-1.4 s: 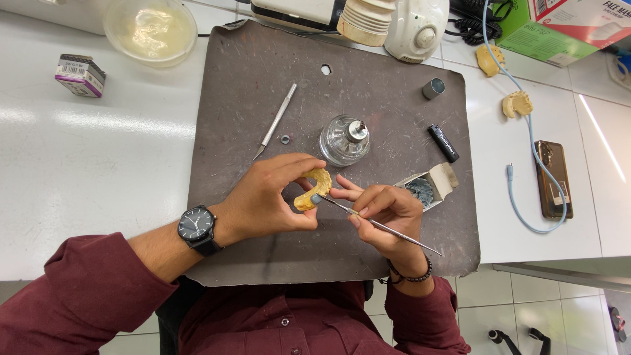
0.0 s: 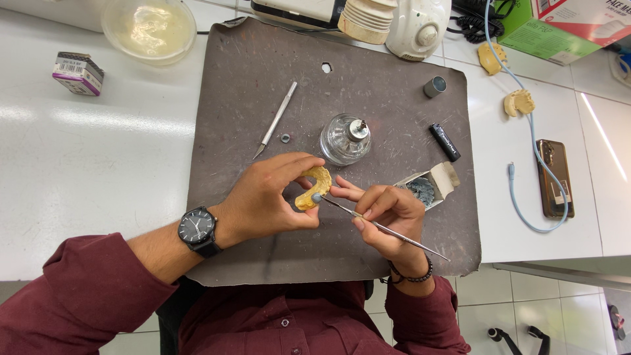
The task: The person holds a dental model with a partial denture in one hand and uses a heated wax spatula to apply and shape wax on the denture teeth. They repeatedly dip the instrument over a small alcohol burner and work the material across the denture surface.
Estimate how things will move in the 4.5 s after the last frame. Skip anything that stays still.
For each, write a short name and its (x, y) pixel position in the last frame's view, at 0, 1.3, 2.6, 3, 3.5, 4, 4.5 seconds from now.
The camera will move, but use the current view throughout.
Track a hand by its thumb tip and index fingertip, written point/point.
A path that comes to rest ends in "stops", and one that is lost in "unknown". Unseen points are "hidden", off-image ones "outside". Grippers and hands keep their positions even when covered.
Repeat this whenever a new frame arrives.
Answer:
metal wax spatula: (385, 229) (385, 224) (405, 219) (400, 218) (384, 226) (386, 234) (386, 234)
left hand: (312, 210)/(323, 161) (313, 208)/(324, 160) (313, 218)/(334, 176) (312, 222)/(334, 181) (310, 212)/(326, 171) stops
right hand: (356, 218)/(370, 218) (357, 212)/(371, 213) (390, 198)/(403, 199) (384, 197)/(395, 199) (355, 214)/(364, 211) (357, 222)/(368, 223) (356, 223)/(369, 223)

